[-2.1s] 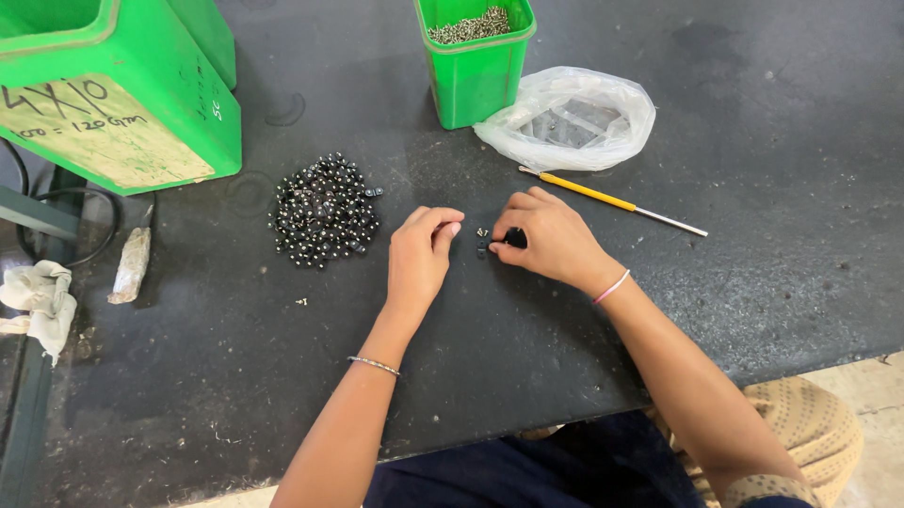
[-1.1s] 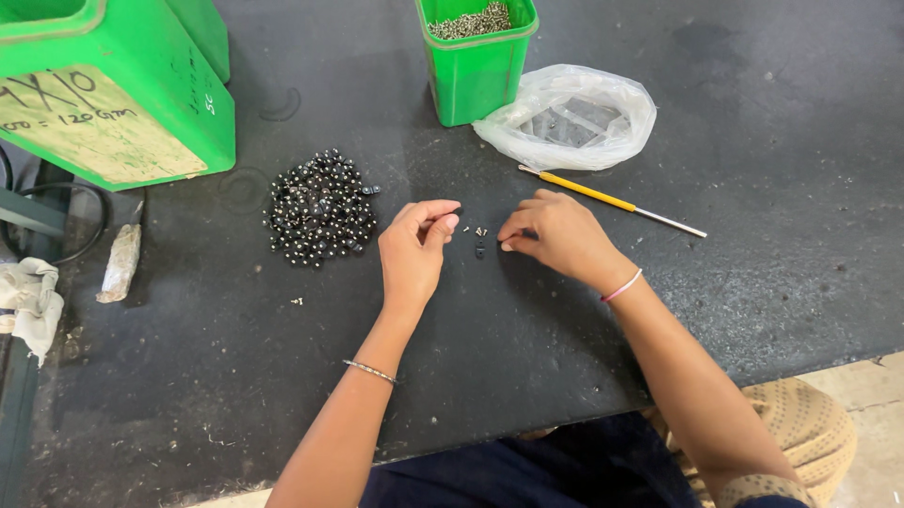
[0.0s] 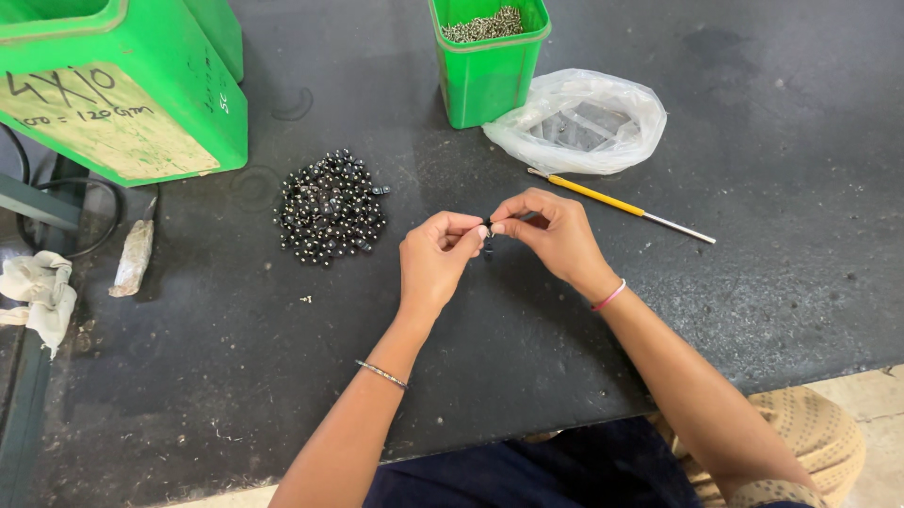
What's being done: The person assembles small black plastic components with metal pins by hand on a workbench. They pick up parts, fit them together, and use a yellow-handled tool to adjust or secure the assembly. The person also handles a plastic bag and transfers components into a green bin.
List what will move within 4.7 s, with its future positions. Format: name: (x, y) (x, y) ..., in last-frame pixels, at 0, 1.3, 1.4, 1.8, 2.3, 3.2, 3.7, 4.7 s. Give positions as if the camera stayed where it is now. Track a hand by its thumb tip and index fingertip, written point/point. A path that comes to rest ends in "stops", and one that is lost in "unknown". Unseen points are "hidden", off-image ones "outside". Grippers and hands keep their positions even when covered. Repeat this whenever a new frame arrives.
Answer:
small black plastic component: (484, 224) (466, 208) (459, 208) (472, 220) (478, 222) (473, 227) hidden hidden
left hand: (483, 228)/(481, 222) (458, 214)/(455, 207) (457, 212)/(454, 205) (470, 227)/(473, 211) (474, 229)/(474, 220) (469, 232)/(471, 228) (408, 194)/(405, 187) (456, 246)/(460, 236)
right hand: (499, 227)/(499, 220) (504, 235)/(498, 225) (502, 237)/(496, 227) (499, 239)/(496, 231) (491, 228)/(495, 218) (480, 225)/(475, 218) (542, 197)/(538, 185) (483, 243)/(477, 234)

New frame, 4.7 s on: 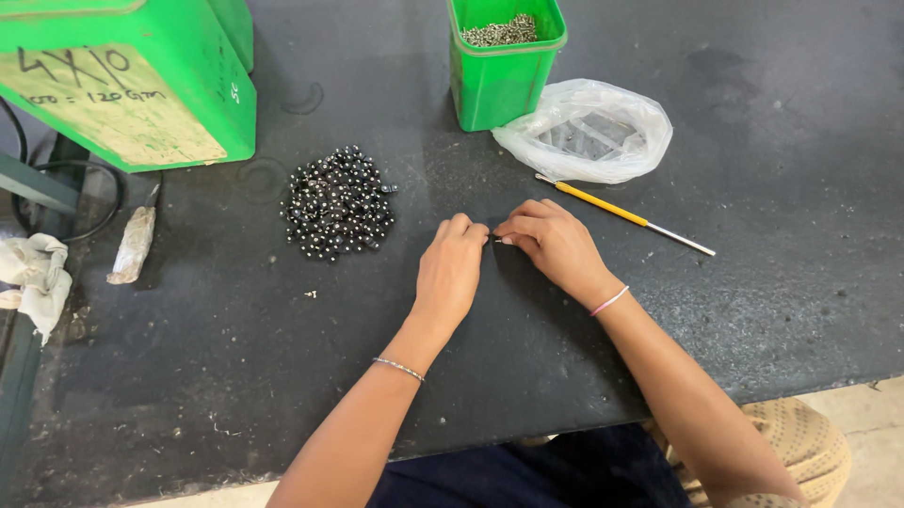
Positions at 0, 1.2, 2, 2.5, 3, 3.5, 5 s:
translucent white plastic bag: (586, 131) (586, 131) (586, 131) (586, 131) (586, 131) (593, 132) (617, 124)
small black plastic component: hidden (489, 227) (477, 206) (475, 224) (474, 240) stops
left hand: (479, 245)/(482, 236) (479, 232)/(477, 224) (474, 213)/(471, 205) (448, 226)/(445, 221) (483, 222)/(475, 211) (594, 156)/(605, 139) (605, 89)/(606, 74)
right hand: (507, 243)/(501, 234) (491, 234)/(499, 225) (529, 208)/(526, 196) (519, 219)/(517, 208) (610, 176)/(626, 142) (625, 186)/(627, 176) (702, 167)/(689, 158)

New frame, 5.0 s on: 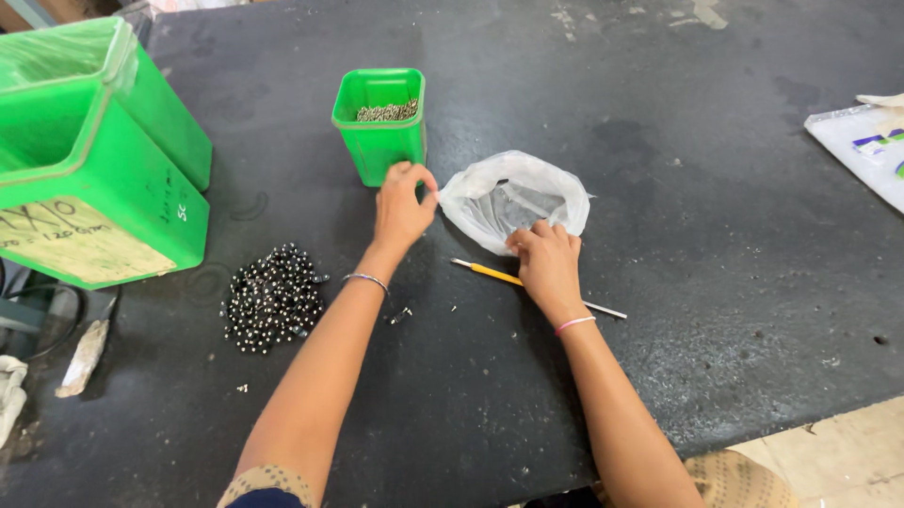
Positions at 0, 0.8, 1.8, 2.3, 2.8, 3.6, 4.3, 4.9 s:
translucent white plastic bag: (514, 202) (502, 205) (468, 229) (468, 234) (469, 232) (467, 233) (481, 224) (486, 224)
left hand: (437, 195)/(432, 184) (439, 210)/(462, 181) (434, 250)/(446, 238) (429, 255)/(431, 253) (437, 252)/(445, 233) (430, 240)/(433, 231) (414, 257)/(416, 254) (452, 206)/(455, 207)
right hand: (524, 251)/(511, 245) (505, 260)/(513, 257) (501, 273)/(478, 257) (500, 266)/(492, 264) (492, 269)/(489, 264) (470, 277)/(471, 269) (484, 268)/(488, 264) (526, 240)/(528, 236)

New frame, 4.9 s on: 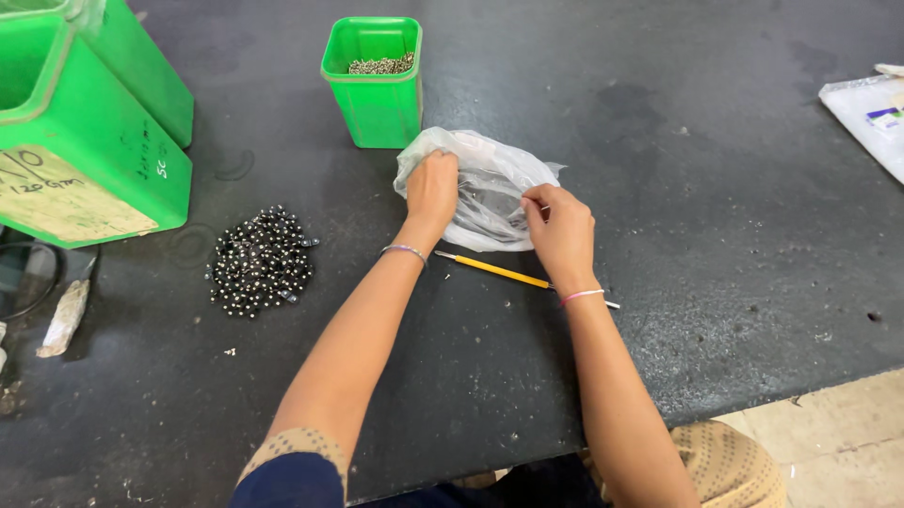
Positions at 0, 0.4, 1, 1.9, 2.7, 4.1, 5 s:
translucent white plastic bag: (483, 189) (478, 193) (480, 203) (455, 198) (467, 198) (500, 186) (504, 175)
left hand: (447, 165)/(451, 166) (493, 216)/(500, 212) (482, 222)/(485, 216) (461, 223)/(461, 216) (483, 202)/(478, 196) (428, 203)/(417, 184) (420, 166)/(427, 163)
right hand: (525, 202)/(527, 198) (510, 235)/(530, 202) (538, 216)/(533, 208) (513, 194)/(529, 191) (515, 214)/(548, 194) (565, 204)/(582, 190) (603, 189)/(585, 183)

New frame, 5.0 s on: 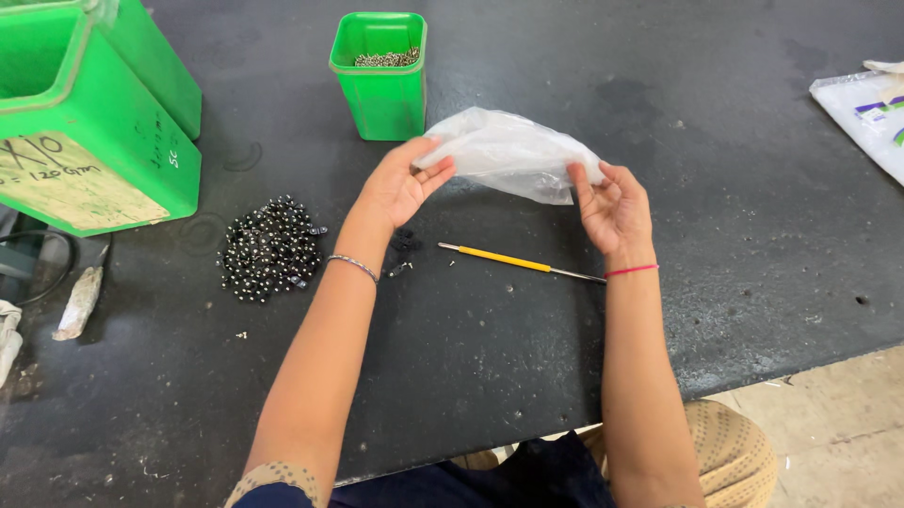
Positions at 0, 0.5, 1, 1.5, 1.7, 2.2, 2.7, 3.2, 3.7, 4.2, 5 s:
translucent white plastic bag: (511, 155) (498, 166) (493, 188) (385, 252) (151, 304) outside outside outside outside outside outside
yellow-handled metal tool: (530, 264) (530, 264) (530, 264) (530, 264) (530, 264) (530, 264) (530, 264) (530, 264) (530, 264) (530, 264) (507, 269)
left hand: (432, 147)/(438, 145) (436, 152)/(429, 157) (471, 194)/(456, 133) (378, 233)/(389, 208) (130, 302)/(125, 269) outside outside outside outside outside (110, 378)/(69, 365)
right hand: (605, 168)/(587, 163) (583, 153)/(581, 172) (509, 202)/(508, 187) (410, 260)/(402, 232) (428, 235)/(424, 215) (426, 245)/(424, 242) (430, 249)/(432, 248) (427, 254)/(425, 253) (439, 240)/(436, 235) (433, 246)/(428, 244) (415, 272)/(418, 259)

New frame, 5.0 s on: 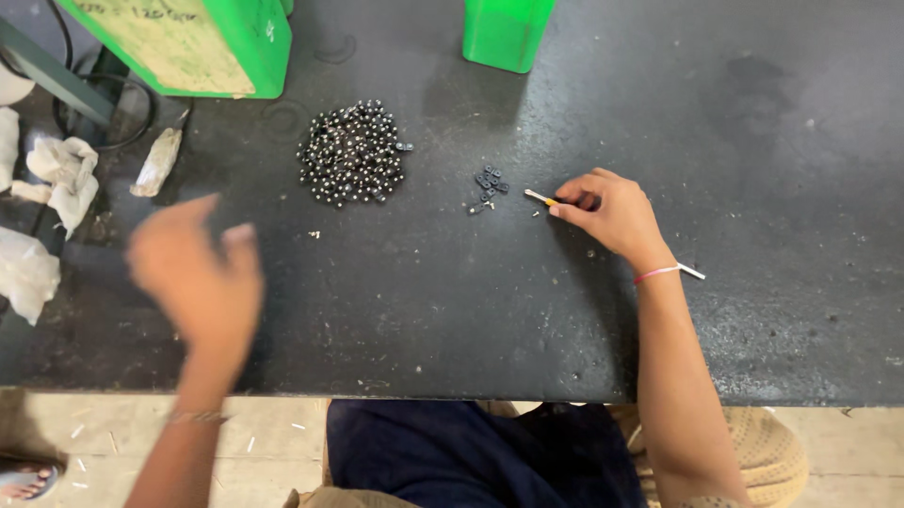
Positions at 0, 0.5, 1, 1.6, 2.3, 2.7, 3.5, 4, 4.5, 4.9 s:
small black plastic component: (475, 209) (472, 197) (470, 185) (480, 196) (489, 203) (491, 206) (492, 212) (481, 202) hidden hidden
left hand: (242, 241)/(209, 218) (462, 207)/(453, 191) (432, 172)/(427, 167) (434, 185)/(438, 178) (439, 187)/(441, 184) (443, 190)/(445, 186) (446, 196)/(447, 194) (424, 184)/(421, 179) (349, 129)/(348, 117) (446, 186)/(449, 178)
right hand: (557, 210)/(562, 198) (552, 190)/(560, 181) (457, 191)/(457, 178) (457, 186)/(460, 175) (456, 189)/(457, 183) (459, 192)/(459, 185) (460, 197)/(458, 185) (451, 196)/(449, 177) (505, 169)/(504, 161) (495, 184)/(493, 173)

